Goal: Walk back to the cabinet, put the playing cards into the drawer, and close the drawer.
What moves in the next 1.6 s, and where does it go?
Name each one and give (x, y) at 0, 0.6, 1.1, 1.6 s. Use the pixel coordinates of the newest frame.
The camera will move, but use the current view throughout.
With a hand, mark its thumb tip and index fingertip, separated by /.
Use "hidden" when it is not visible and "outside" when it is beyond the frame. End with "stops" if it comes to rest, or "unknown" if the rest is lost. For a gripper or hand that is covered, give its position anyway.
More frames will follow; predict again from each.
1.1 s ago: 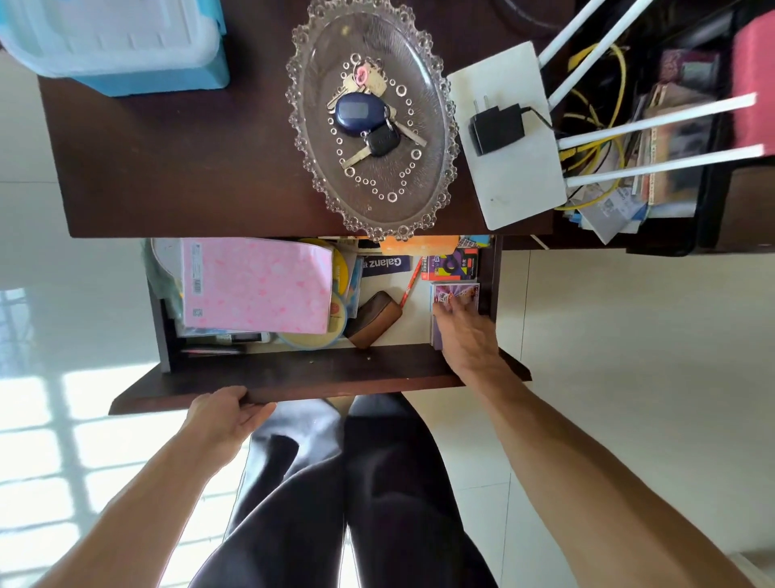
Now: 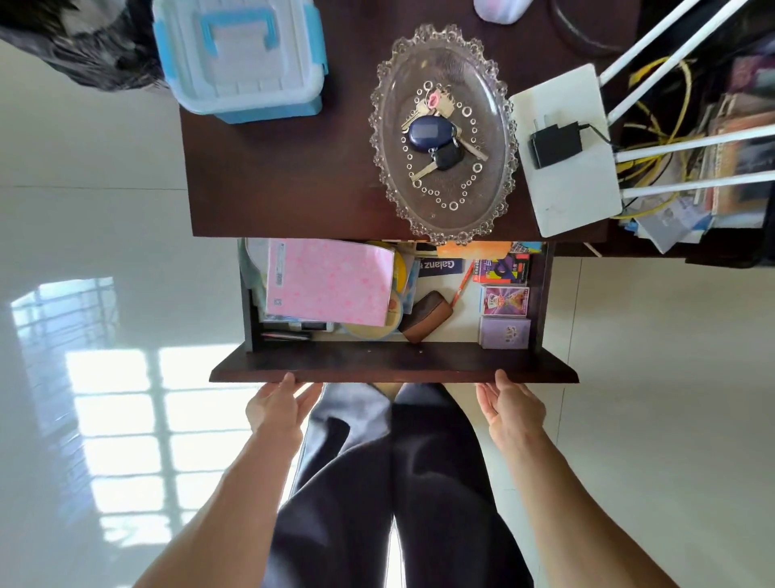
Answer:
dark wooden drawer: (394, 359) (396, 343) (397, 301) (397, 245)
left hand: (298, 378)/(298, 377) (300, 363)/(290, 363) (295, 313)/(297, 310) (254, 235)/(283, 241)
right hand: (492, 374)/(496, 378) (499, 356)/(498, 356) (506, 314)/(507, 312) (522, 265)/(514, 248)

